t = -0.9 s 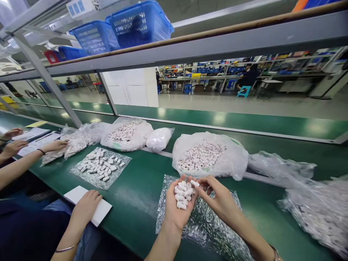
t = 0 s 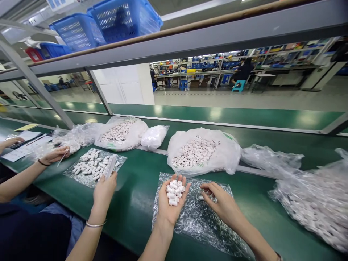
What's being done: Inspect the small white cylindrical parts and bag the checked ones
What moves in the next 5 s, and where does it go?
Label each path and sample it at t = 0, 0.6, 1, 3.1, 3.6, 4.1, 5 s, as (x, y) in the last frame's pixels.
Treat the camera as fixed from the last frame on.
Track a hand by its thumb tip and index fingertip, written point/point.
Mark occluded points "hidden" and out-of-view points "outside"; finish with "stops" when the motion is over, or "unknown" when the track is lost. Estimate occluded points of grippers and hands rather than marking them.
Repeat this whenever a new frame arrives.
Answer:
handful of small white cylindrical parts: (175, 191) (182, 195) (179, 193) (184, 197) (188, 203) (175, 197) (185, 204)
small white cylindrical part: hidden (191, 190) (203, 191) hidden hidden (205, 198) (205, 198)
small white cylindrical part: hidden hidden hidden hidden (190, 192) (208, 191) hidden
left hand: (171, 180)/(173, 175) (180, 182)/(182, 178) (175, 181)/(177, 176) (181, 183)/(185, 179) (187, 184)/(192, 184) (173, 183)/(175, 179) (182, 187)/(188, 181)
right hand: (203, 193)/(201, 191) (195, 192)/(193, 193) (206, 189)/(207, 199) (199, 192)/(195, 189) (196, 197)/(189, 190) (210, 194)/(210, 192) (189, 194)/(192, 194)

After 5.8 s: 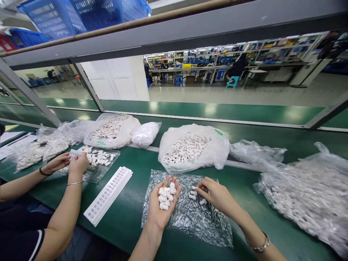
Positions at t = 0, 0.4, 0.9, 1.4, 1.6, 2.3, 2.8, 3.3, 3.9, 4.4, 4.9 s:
handful of small white cylindrical parts: (166, 196) (173, 196) (178, 198) (171, 195) (171, 196) (180, 204) (173, 201) (182, 201) (184, 205) (178, 201) (181, 204)
left hand: (163, 183)/(167, 176) (170, 182)/(175, 176) (176, 184)/(181, 178) (169, 183)/(174, 177) (168, 183)/(174, 177) (178, 187)/(186, 183) (172, 186)/(178, 181) (181, 185)/(188, 182) (184, 189)/(190, 186) (178, 187)/(184, 183) (129, 194)/(135, 192)
right hand: (197, 187)/(200, 192) (192, 189)/(191, 189) (190, 193)/(190, 195) (206, 189)/(206, 192) (207, 189)/(206, 191) (192, 192)/(189, 190) (207, 192)/(206, 192) (186, 215)/(186, 213) (190, 222)/(190, 223) (206, 188)/(208, 191) (190, 207)/(187, 203)

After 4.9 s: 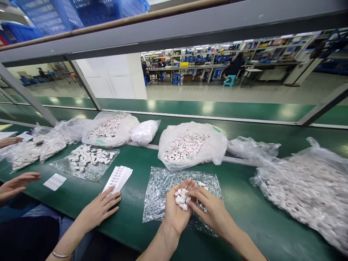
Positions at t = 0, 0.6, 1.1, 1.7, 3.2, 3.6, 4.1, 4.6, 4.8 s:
handful of small white cylindrical parts: (182, 198) (174, 228) outside outside (187, 230) (179, 205) (186, 202) (174, 205) (181, 204)
small white cylindrical part: hidden hidden hidden outside (207, 203) hidden hidden hidden hidden
left hand: (131, 190)/(136, 188) (174, 210)/(178, 216) (204, 254)/outside outside (186, 206)/(196, 219) (179, 190)/(184, 189) (186, 189)/(192, 186) (174, 195)/(178, 190) (181, 194)/(186, 189)
right hand: (191, 201)/(187, 197) (201, 207)/(204, 207) outside outside (209, 205)/(205, 200) (204, 194)/(200, 188) (191, 212)/(189, 209) (213, 203)/(209, 197) (206, 208)/(203, 201)

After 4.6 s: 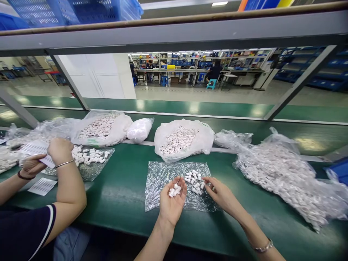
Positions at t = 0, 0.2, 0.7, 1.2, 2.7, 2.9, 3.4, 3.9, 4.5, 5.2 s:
handful of small white cylindrical parts: (175, 191) (180, 189) (192, 190) (192, 179) hidden hidden (183, 174) hidden hidden hidden
left hand: (174, 182)/(176, 177) (180, 180)/(183, 176) (190, 182)/(196, 181) (190, 171)/(197, 169) (205, 184)/(207, 188) (195, 174)/(199, 178) (181, 165)/(188, 167) (194, 171)/(192, 162) (193, 140)/(190, 133) (189, 133)/(185, 132)
right hand: (206, 184)/(202, 181) (202, 188)/(199, 184) (202, 189)/(200, 184) (206, 177)/(203, 174) (201, 192)/(198, 186) (207, 183)/(205, 178) (215, 173)/(212, 173) (231, 170)/(228, 173) (232, 171)/(231, 175) (228, 171)/(225, 174)

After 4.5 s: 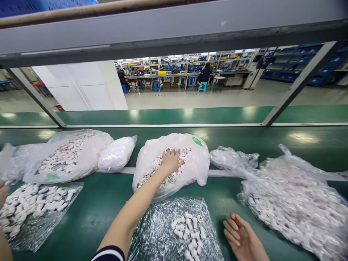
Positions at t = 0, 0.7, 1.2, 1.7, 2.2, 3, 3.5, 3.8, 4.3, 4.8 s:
handful of small white cylindrical parts: hidden hidden (166, 163) (165, 170) outside (173, 260) outside outside outside outside
left hand: (183, 161)/(179, 151) (176, 153)/(173, 151) (164, 151)/(166, 151) (162, 161)/(166, 160) (192, 234)/(201, 239) (170, 232)/(177, 237) (191, 251)/outside (196, 258)/outside outside outside
right hand: (235, 214)/(235, 221) (230, 219)/(227, 222) (227, 227)/(223, 228) (229, 228)/(226, 231) outside outside/(210, 260) outside outside (214, 249)/(210, 243) outside

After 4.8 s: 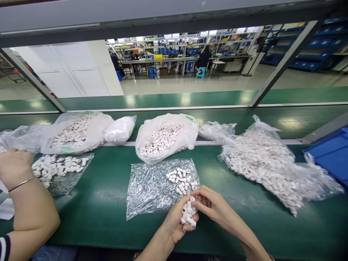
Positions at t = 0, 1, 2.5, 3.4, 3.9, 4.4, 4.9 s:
handful of small white cylindrical parts: (189, 214) (198, 231) (180, 205) (181, 213) (182, 207) (185, 212) (158, 194)
left hand: (191, 193)/(197, 201) (205, 208)/(209, 225) (180, 187)/(184, 192) (181, 195)/(187, 200) (180, 186)/(189, 196) (179, 184)/(194, 201) (155, 181)/(159, 177)
right hand: (194, 199)/(191, 200) (194, 204)/(200, 214) (194, 197)/(191, 191) (188, 184)/(187, 183) (187, 192)/(186, 194) (188, 190)/(187, 192) (182, 181)/(182, 178)

